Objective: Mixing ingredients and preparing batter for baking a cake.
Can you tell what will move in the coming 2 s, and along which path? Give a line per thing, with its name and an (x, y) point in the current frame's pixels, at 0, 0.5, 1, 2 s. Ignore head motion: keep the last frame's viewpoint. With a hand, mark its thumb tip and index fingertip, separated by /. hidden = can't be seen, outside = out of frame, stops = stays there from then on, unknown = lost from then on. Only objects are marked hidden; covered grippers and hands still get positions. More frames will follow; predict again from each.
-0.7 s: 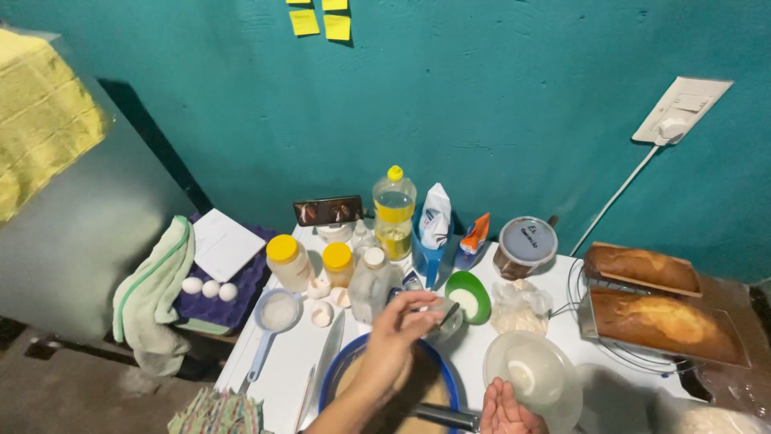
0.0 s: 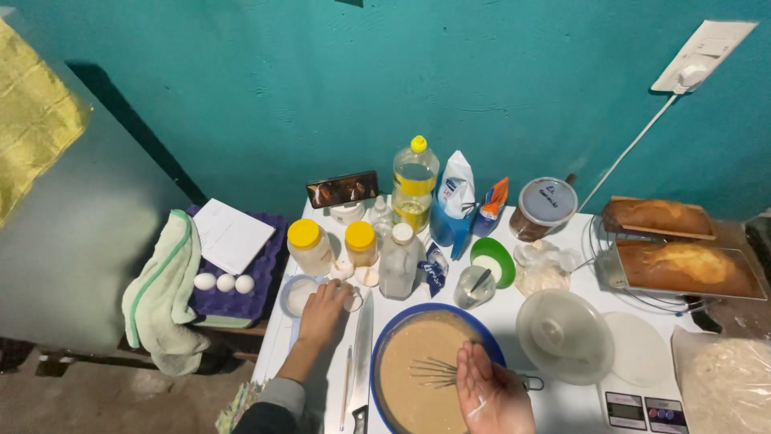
cracked white eggshell: (349, 299) (357, 330) (356, 377) (340, 352)
left hand: (336, 310)/(351, 288) (368, 349)/(362, 316) (387, 393)/(377, 351) (365, 368)/(356, 331)
right hand: (492, 364)/(477, 349) (481, 351)/(463, 332) (410, 315)/(362, 309) (424, 266)/(350, 256)

